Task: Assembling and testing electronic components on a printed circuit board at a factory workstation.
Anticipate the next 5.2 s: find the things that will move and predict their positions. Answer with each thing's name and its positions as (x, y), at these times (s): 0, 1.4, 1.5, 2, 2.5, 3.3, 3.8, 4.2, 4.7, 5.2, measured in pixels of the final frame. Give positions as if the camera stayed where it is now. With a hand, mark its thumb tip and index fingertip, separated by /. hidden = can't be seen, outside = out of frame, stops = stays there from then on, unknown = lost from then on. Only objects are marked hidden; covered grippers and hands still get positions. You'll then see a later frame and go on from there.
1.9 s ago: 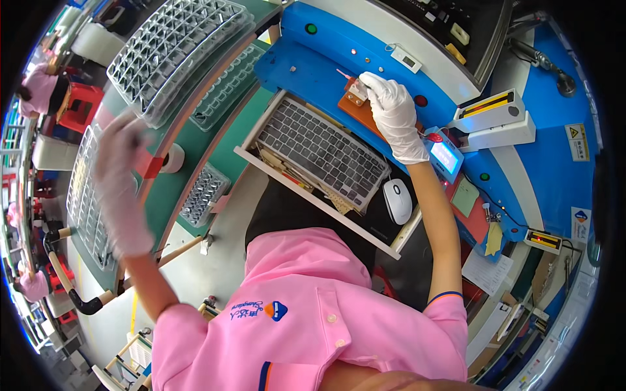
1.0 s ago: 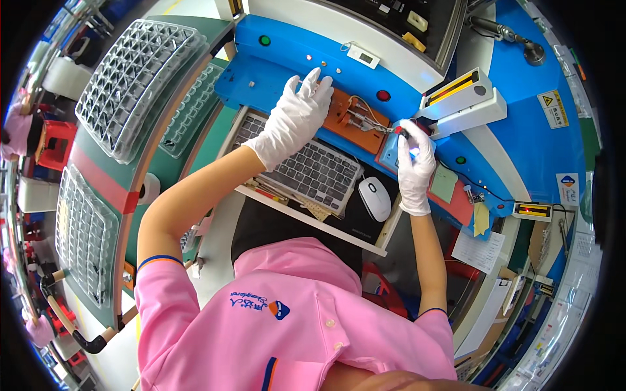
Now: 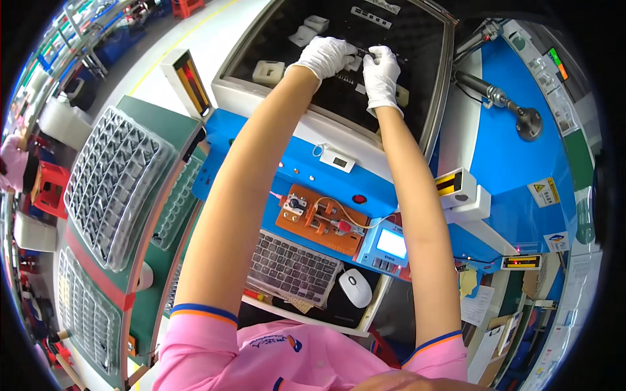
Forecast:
small black earbud: (370, 55) (351, 59) (351, 59) (351, 59) hidden hidden hidden hidden hidden hidden
small black earbud: (295, 203) (295, 203) (295, 203) (295, 203) (290, 198) (368, 238) (360, 224) (453, 189) (504, 166) (502, 167)
small black earbud: (356, 54) (279, 149) (270, 137) (264, 209) (274, 201) (296, 197) (290, 198) (295, 201) stops
small black earbud: hidden hidden hidden hidden (502, 176) (502, 176) (499, 168) (496, 163) (494, 158) hidden
red-handled toggle clamp lever: (343, 227) hidden hidden hidden hidden (368, 234) (361, 228) (353, 227) (343, 225) (343, 225)
left hand: (348, 63)/(352, 54) (281, 141)/(283, 133) (271, 139)/(275, 130) (258, 203)/(266, 196) (277, 204)/(278, 195) (300, 199)/(300, 188) (295, 198)/(299, 184) (399, 252)/(438, 239) (489, 169)/(489, 160) (516, 199)/(532, 186)
right hand: (365, 56)/(370, 49) (366, 192)/(371, 190) (363, 184)/(364, 180) (358, 222)/(356, 214) (299, 205)/(292, 195) (366, 233)/(368, 225) (349, 225)/(354, 212) (465, 226)/(482, 214) (502, 165)/(506, 160) (493, 157)/(495, 151)

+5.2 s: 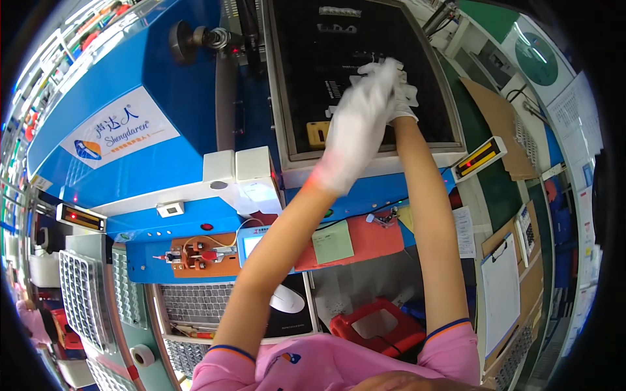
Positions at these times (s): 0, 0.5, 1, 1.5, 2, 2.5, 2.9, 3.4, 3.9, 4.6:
small black earbud: (376, 75) (371, 78) (365, 82) stops
small black earbud: hidden hidden hidden hidden (114, 305) (96, 326) hidden hidden hidden hidden
left hand: (390, 100)/(394, 67) (296, 236)/(310, 223) (314, 226)/(326, 210) (314, 227)/(321, 212) (113, 315)/(106, 297) (97, 332)/(95, 333) (97, 329)/(98, 333) (93, 365)/(94, 365) outside outside
right hand: (363, 74)/(363, 66) (356, 85)/(352, 72) (437, 175)/(461, 163) (431, 184)/(452, 174) (233, 261)/(201, 246) (220, 261)/(185, 235) (224, 256)/(188, 230) (225, 251)/(188, 242) (236, 232)/(221, 228) (178, 256)/(169, 251)

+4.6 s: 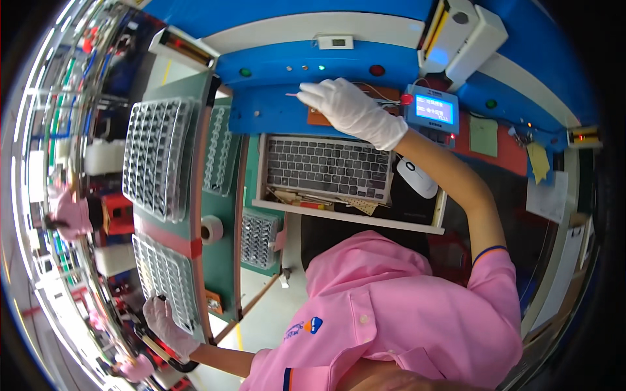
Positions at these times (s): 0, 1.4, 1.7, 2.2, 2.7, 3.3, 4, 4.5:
small black earbud: hidden hidden outside outside outside (291, 58) (213, 101) (162, 184)
small black earbud: hidden (375, 97) (344, 28) outside outside outside outside hidden
left hand: (158, 297)/(157, 292) (305, 118)/(325, 89) (307, 68)/(315, 23) outside outside (295, 62)/(294, 50) (212, 104)/(206, 91) (162, 179)/(162, 189)
right hand: (318, 102)/(309, 94) (371, 102)/(363, 89) (340, 36)/(331, 22) outside outside (377, 73)/(379, 56) (375, 84)/(378, 79) (376, 76)/(381, 80)

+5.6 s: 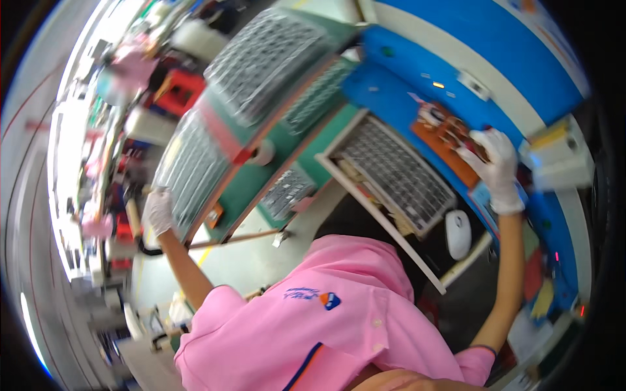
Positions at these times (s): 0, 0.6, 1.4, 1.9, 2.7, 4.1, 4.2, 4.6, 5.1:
small black earbud: hidden hidden hidden hidden hidden (493, 11) (489, 3) (470, 31) (434, 77)
small black earbud: (430, 113) (430, 113) (434, 112) (460, 118) (496, 167) (500, 18) (495, 17) (488, 19) (490, 17)
small black earbud: hidden (181, 214) (299, 157) (432, 109) hidden (435, 115) stops
red-handled toggle clamp lever: hidden hidden hidden hidden (500, 175) (470, 156) stops
left hand: (169, 189)/(165, 188) (176, 212)/(176, 215) (185, 141)/(191, 125) (433, 110)/(437, 99) (441, 115)/(447, 107) (493, 21)/(492, 16) (493, 13)/(490, 7) (498, 40)/(500, 29) (441, 85)/(443, 78)
right hand: (469, 146)/(475, 137) (476, 143)/(475, 132) (447, 126)/(444, 116) (458, 127)/(454, 111) (493, 168)/(494, 153) (497, 14)/(499, 9) (491, 16)/(494, 9) (485, 16)/(483, 11) (487, 25)/(485, 20)

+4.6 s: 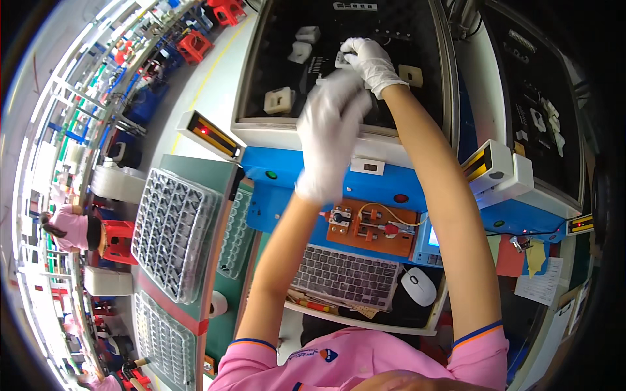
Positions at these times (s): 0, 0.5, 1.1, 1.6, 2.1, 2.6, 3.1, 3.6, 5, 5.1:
small black earbud: (333, 99) (321, 175) (311, 176) (313, 175) (309, 212) (335, 207) (339, 211) hidden (335, 215) (335, 215)
small black earbud: (338, 217) (338, 217) (338, 217) (338, 217) (374, 207) (358, 196) (423, 225) (450, 223) (534, 107) (533, 113)
red-handled toggle clamp lever: (391, 230) (391, 230) (391, 230) (391, 230) (391, 230) (391, 230) (428, 227) hidden (400, 238) (400, 238)
left hand: (365, 98)/(362, 82) (331, 174)/(329, 164) (316, 176)/(313, 166) (315, 174)/(315, 164) (307, 214)/(310, 202) (339, 206)/(338, 193) (345, 209)/(346, 196) (377, 221)/(389, 206) (498, 228)/(512, 211) (474, 237)/(496, 224)
right hand: (342, 56)/(338, 50) (348, 64)/(344, 59) (399, 188)/(409, 187) (373, 211)/(373, 206) (381, 206)/(375, 199) (363, 204)/(354, 191) (422, 226)/(420, 215) (458, 230)/(464, 215) (545, 110)/(540, 90) (568, 134)/(573, 113)

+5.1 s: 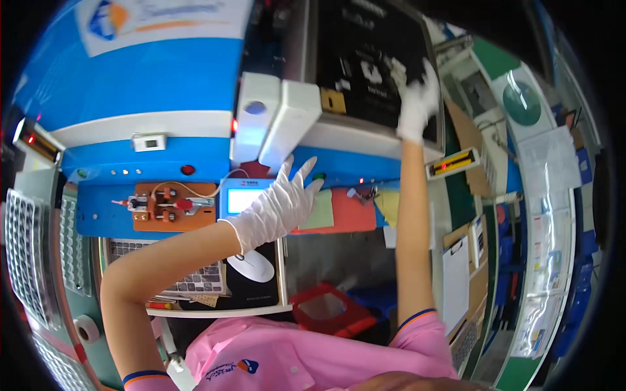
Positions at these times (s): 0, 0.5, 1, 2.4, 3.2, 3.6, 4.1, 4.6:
small black earbud: hidden hidden (290, 248) (146, 193) (148, 193) (149, 199) (142, 193) (142, 193)
small black earbud: (137, 202) (137, 202) (137, 202) hidden (221, 196) (215, 192) (180, 202) (233, 207)
red-handled toggle clamp lever: (184, 204) (184, 204) (184, 204) (184, 204) (220, 205) (216, 203) (200, 203) (186, 203)
left hand: (297, 200)/(322, 181) (300, 191)/(316, 171) (283, 257)/(284, 244) (146, 194)/(132, 184) (152, 195)/(141, 184) (150, 196)/(144, 183) unknown
right hand: (416, 81)/(424, 61) (400, 173)/(420, 158) (346, 188)/(384, 158) (156, 194)/(136, 183) (227, 199)/(214, 185) (216, 194)/(204, 176) (183, 213)/(169, 192) (235, 212)/(231, 190)

